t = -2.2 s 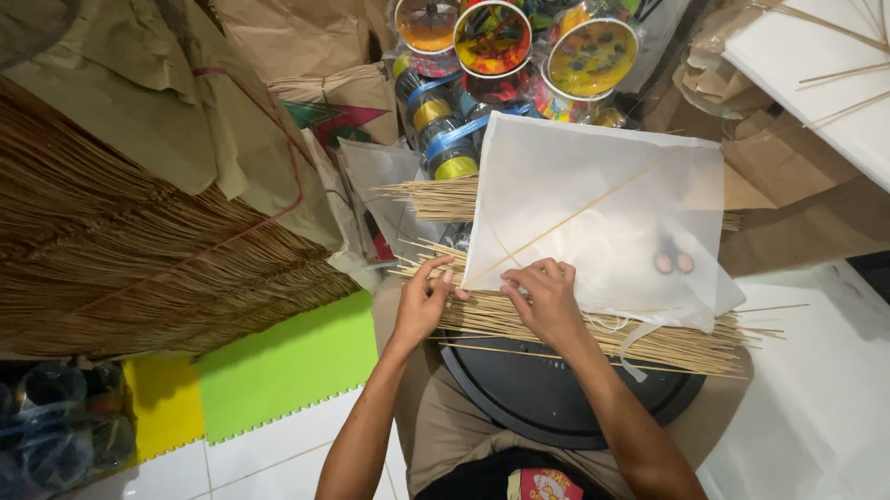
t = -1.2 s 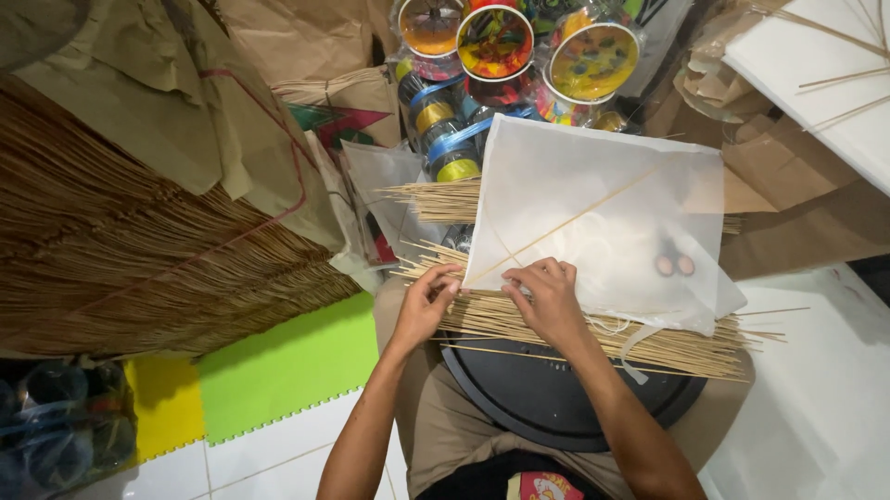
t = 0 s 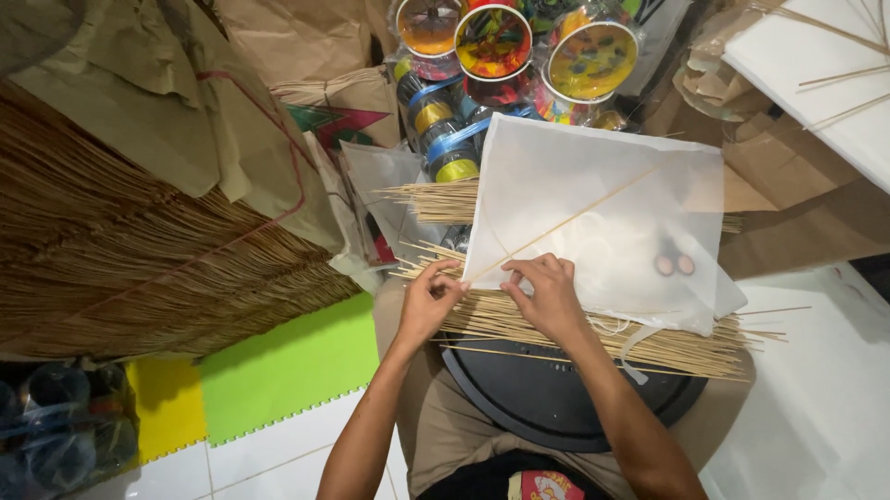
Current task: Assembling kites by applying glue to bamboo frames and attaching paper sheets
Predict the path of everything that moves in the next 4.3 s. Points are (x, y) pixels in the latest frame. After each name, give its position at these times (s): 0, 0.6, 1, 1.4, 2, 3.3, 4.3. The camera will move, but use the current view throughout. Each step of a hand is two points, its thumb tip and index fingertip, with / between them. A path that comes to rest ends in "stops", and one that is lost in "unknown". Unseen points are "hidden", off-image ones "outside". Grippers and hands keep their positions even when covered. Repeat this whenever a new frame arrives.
left hand: (468, 288)/(461, 266) (468, 287)/(460, 261) (465, 283)/(444, 257) (490, 296)/(498, 291) (487, 291)/(491, 291) (503, 291)/(511, 286) (486, 283)/(492, 283)
right hand: (507, 288)/(503, 270) (520, 293)/(514, 268) (529, 279)/(526, 255) (548, 303)/(542, 272) (561, 306)/(547, 274) (566, 296)/(565, 264) (587, 317)/(581, 280)

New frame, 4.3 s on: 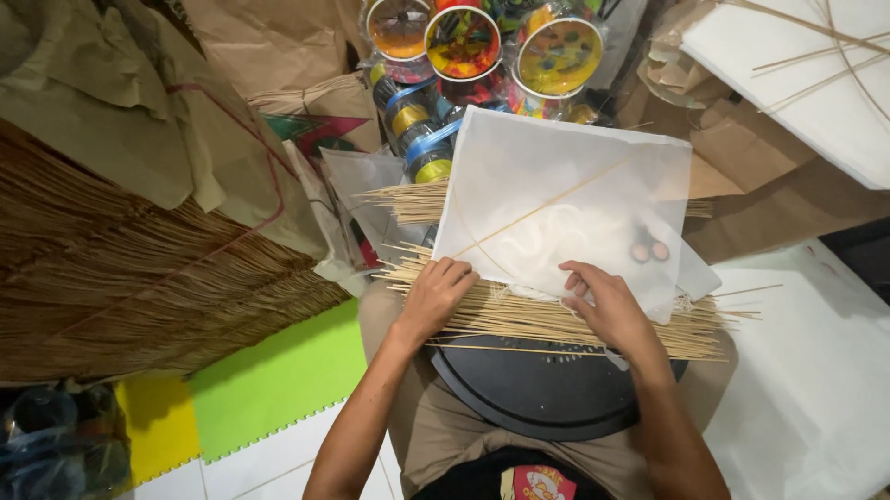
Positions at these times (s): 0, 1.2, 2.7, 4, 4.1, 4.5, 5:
left hand: (469, 278)/(475, 278) (567, 304)/(571, 296) (571, 301)/(572, 296) (585, 311)/(587, 307) (584, 308)/(586, 304) (576, 308)/(581, 303) (566, 308)/(575, 300)
right hand: (569, 305)/(561, 269) (590, 307)/(580, 282) (608, 307)/(606, 289) (633, 303)/(639, 276) (639, 302)/(647, 275) (640, 288)/(648, 262) (736, 295)/(751, 280)

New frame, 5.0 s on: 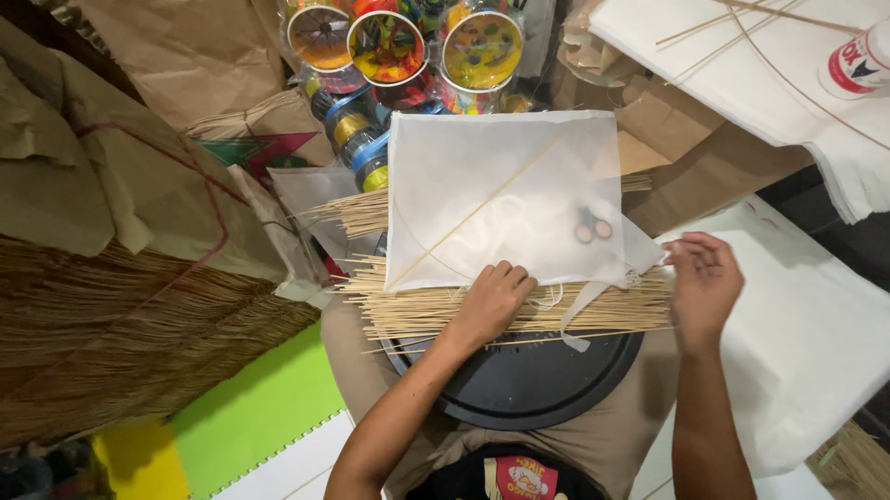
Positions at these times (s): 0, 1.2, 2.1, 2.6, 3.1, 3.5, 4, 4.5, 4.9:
left hand: (522, 291)/(529, 281) (500, 290)/(511, 275) (546, 288)/(531, 295) (636, 287)/(637, 285) (637, 275)/(623, 268) (610, 271)/(587, 287) (546, 261)/(533, 282) (590, 299)/(596, 282) (663, 284)/(667, 284)
right hand: (675, 252)/(685, 236) (695, 263)/(697, 259) (648, 264)/(640, 281) (649, 301)/(642, 287) (730, 265)/(742, 295) (723, 266)/(727, 269) (734, 273)/(733, 241) (678, 281)/(691, 236) (670, 292)/(698, 246)

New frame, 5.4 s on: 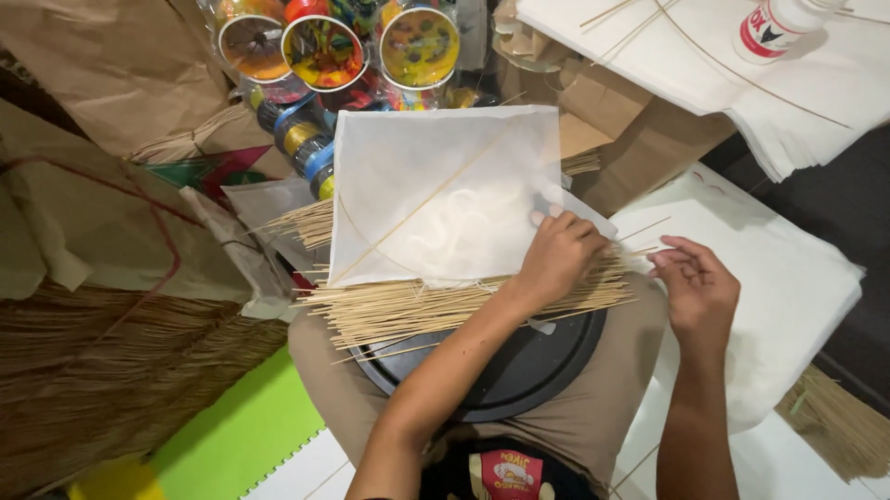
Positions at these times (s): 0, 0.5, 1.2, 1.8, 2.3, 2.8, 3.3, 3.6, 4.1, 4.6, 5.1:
left hand: (602, 249)/(604, 248) (593, 249)/(595, 252) (560, 240)/(554, 244) (424, 286)/(419, 274) (451, 279)/(452, 274) (450, 277)/(450, 274) (444, 271)/(446, 259) (463, 281)/(466, 275) stops
right hand: (656, 259)/(665, 238) (645, 255)/(634, 254) (621, 260)/(621, 250) (495, 276)/(498, 269) (484, 283)/(479, 272) (485, 275)/(477, 266) (488, 271)/(478, 257) (487, 268)/(481, 255) (485, 277)/(479, 263) (488, 279)/(477, 268) (477, 283)/(468, 260)

